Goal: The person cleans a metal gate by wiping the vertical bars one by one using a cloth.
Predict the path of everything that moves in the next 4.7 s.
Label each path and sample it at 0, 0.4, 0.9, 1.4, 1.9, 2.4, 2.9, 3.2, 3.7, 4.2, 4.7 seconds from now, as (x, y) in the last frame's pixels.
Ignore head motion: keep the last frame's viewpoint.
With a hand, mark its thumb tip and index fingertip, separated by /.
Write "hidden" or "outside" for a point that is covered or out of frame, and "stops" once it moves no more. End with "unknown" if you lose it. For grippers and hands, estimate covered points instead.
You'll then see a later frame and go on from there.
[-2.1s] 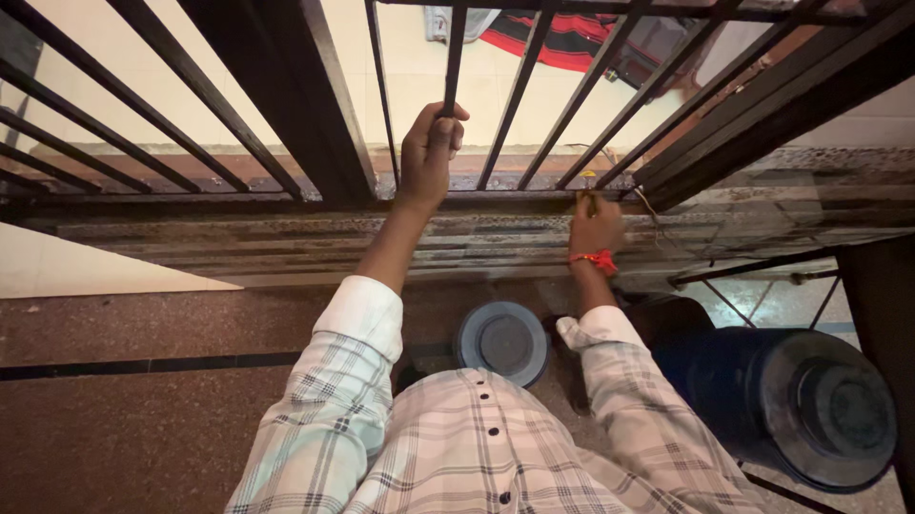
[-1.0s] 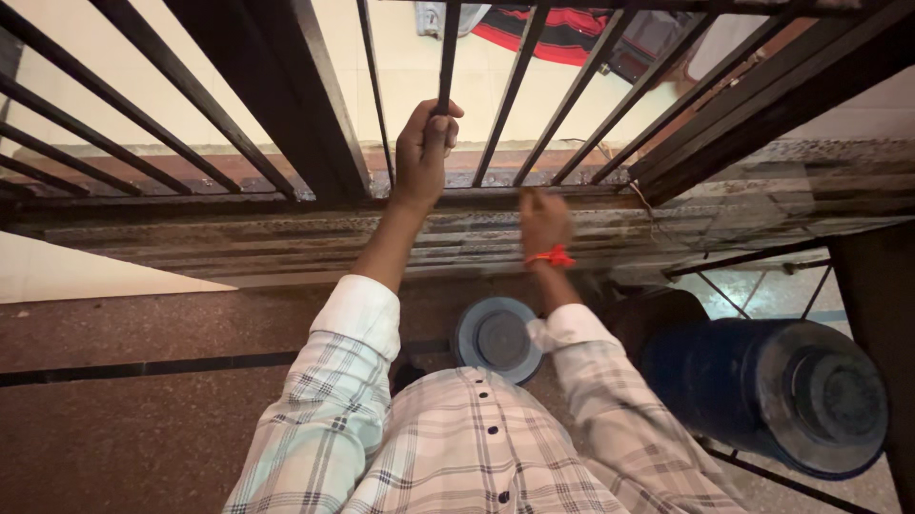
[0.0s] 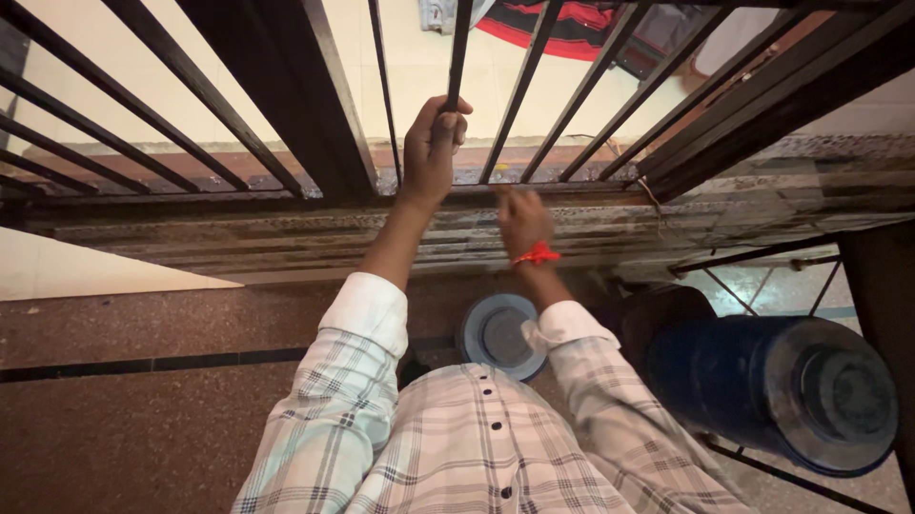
small yellow cloth: (505, 191) (533, 194) (488, 193) (576, 194) (474, 197) (591, 198) (469, 199) (552, 199) (496, 199) (584, 196) (491, 197)
right hand: (503, 196)/(505, 194) (545, 194)/(545, 199) (494, 198)/(493, 194) (583, 190)/(587, 195) (479, 205)/(482, 198) (595, 196)/(597, 195) (472, 203)/(474, 202) (562, 196)/(564, 203) (502, 199)/(503, 199) (591, 197)/(594, 199) (501, 199)/(501, 197)

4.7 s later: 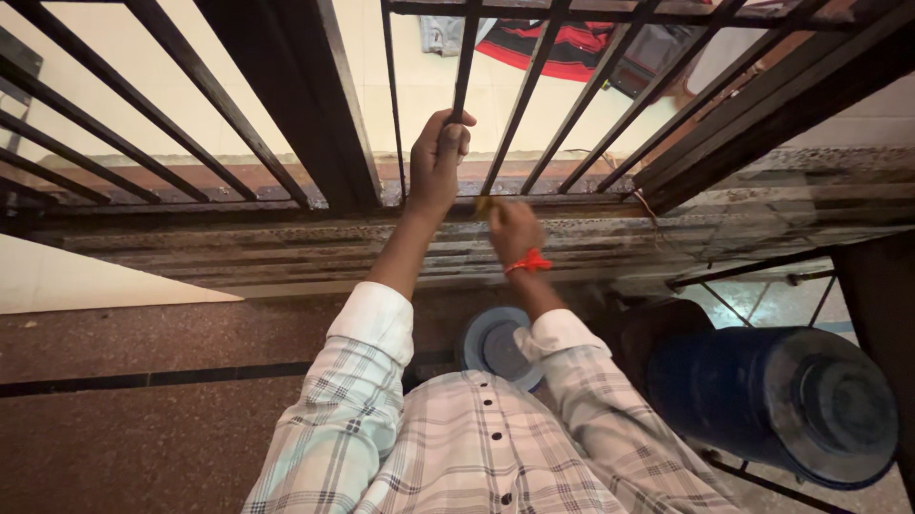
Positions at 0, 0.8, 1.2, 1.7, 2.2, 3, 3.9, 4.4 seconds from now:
small yellow cloth: (485, 206) (485, 201) (555, 196) (544, 194) (494, 194) (538, 194) (494, 192) (568, 192)
left hand: (457, 125)/(471, 125) (450, 118)/(463, 119) stops
right hand: (495, 207)/(495, 206) (496, 202)/(494, 196) (560, 196)/(561, 202) (550, 195)/(549, 198) (494, 195)/(496, 196) (538, 196)/(540, 200) (497, 197)/(500, 200) (573, 191)/(574, 196)

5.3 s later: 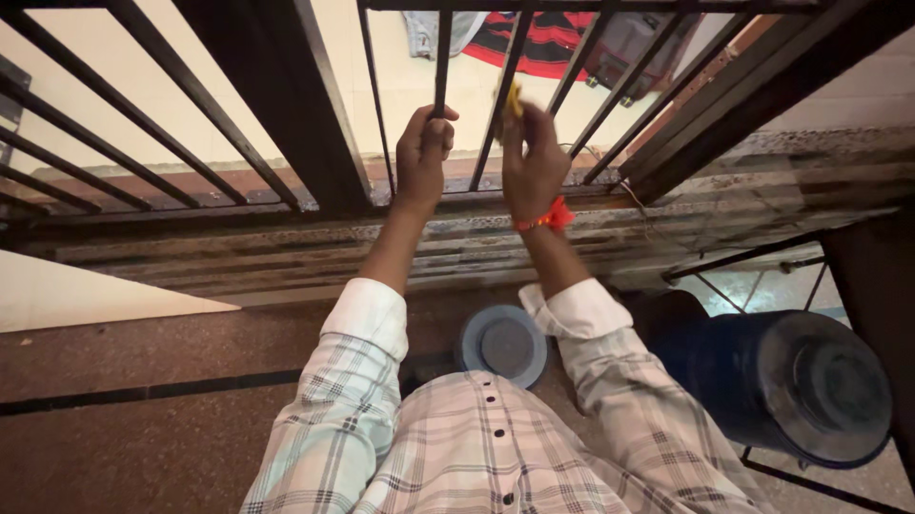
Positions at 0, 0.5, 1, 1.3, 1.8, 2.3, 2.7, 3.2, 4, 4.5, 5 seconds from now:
small yellow cloth: (510, 100) (484, 152) (495, 91) (486, 149) (496, 125) (503, 98) (479, 162) (509, 91) (506, 92) (490, 144) (478, 175)
right hand: (511, 116)/(522, 102) (484, 171)/(492, 151) (496, 125)/(520, 76) (484, 161)/(501, 133) (492, 132)/(507, 118) (501, 107)/(525, 72) (486, 171)/(493, 146) (507, 103)/(528, 85) (501, 107)/(510, 93) (486, 149)/(496, 144) (474, 180)/(483, 180)

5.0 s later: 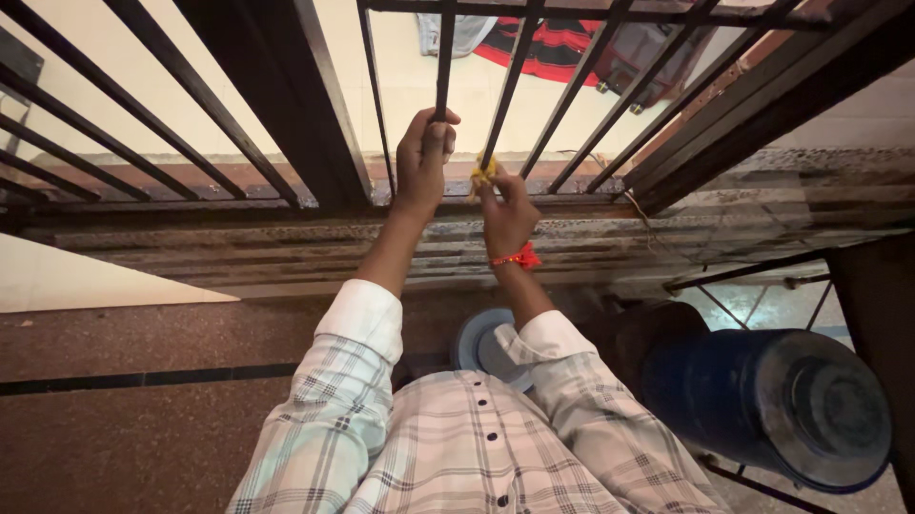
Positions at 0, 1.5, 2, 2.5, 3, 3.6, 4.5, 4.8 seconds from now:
small yellow cloth: (485, 174) (482, 175) (500, 134) (514, 75) (483, 181) (494, 198) (484, 179) (492, 176)
left hand: (441, 123)/(455, 125) (438, 125)/(452, 129) (442, 126)/(456, 127) (440, 122)/(454, 123) (443, 118)/(457, 114) (436, 230)/(431, 208) (436, 174)/(439, 168) (434, 174)/(437, 168)
right hand: (481, 179)/(490, 179) (479, 178)/(490, 180) (497, 146)/(510, 152) (516, 93)/(526, 97) (484, 193)/(494, 188) (495, 205)/(501, 192) (486, 177)/(489, 171) (492, 184)/(494, 182)

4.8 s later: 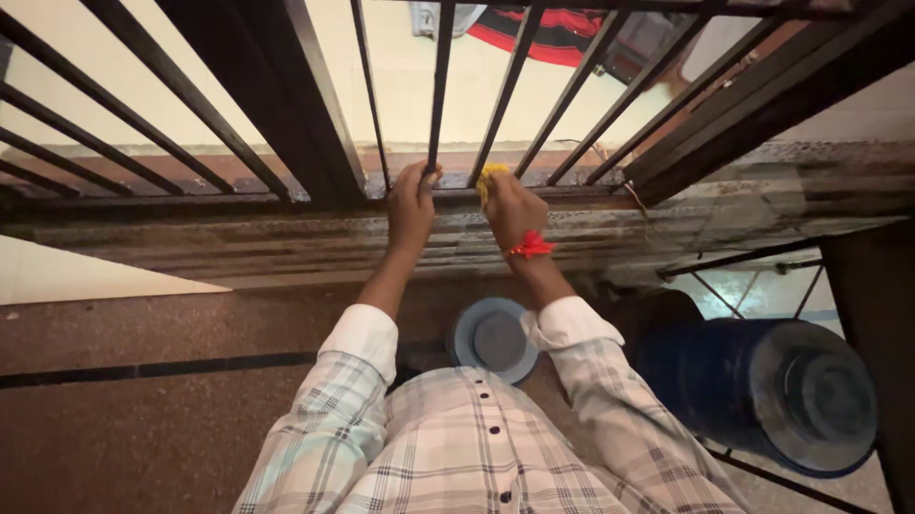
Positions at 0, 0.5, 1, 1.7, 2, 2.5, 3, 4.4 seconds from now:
right hand: (490, 185)/(492, 183) (492, 200)/(492, 196) (490, 194)/(489, 185) (483, 180)/(483, 175) (495, 197)/(488, 188) (489, 191)/(485, 183) (490, 188)/(496, 164) (497, 198)/(492, 193)

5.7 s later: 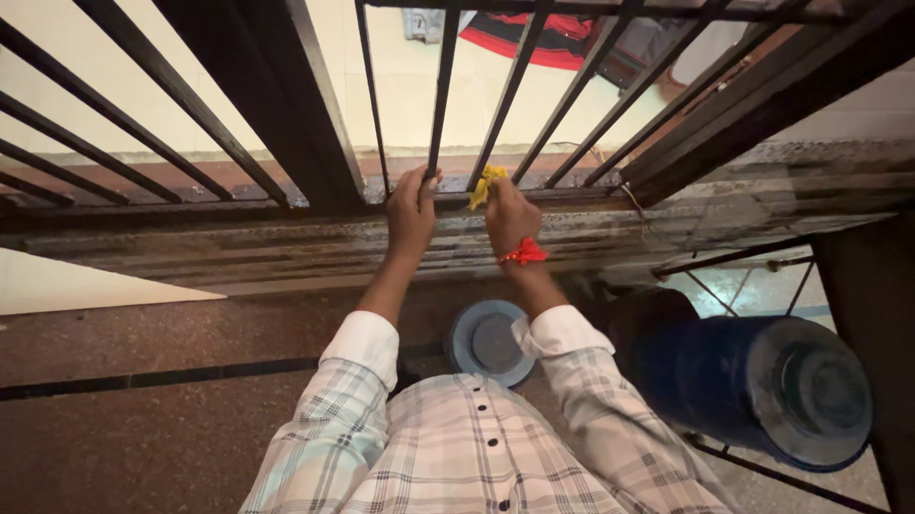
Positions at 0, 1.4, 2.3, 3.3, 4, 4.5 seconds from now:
small yellow cloth: (488, 180) (487, 179) (454, 181) (456, 179) (451, 171) (452, 172)
right hand: (493, 184)/(496, 186) (487, 196)/(484, 192) (455, 200)/(452, 190) (464, 200)/(457, 189) (452, 178)/(453, 171) (456, 185)/(454, 177)

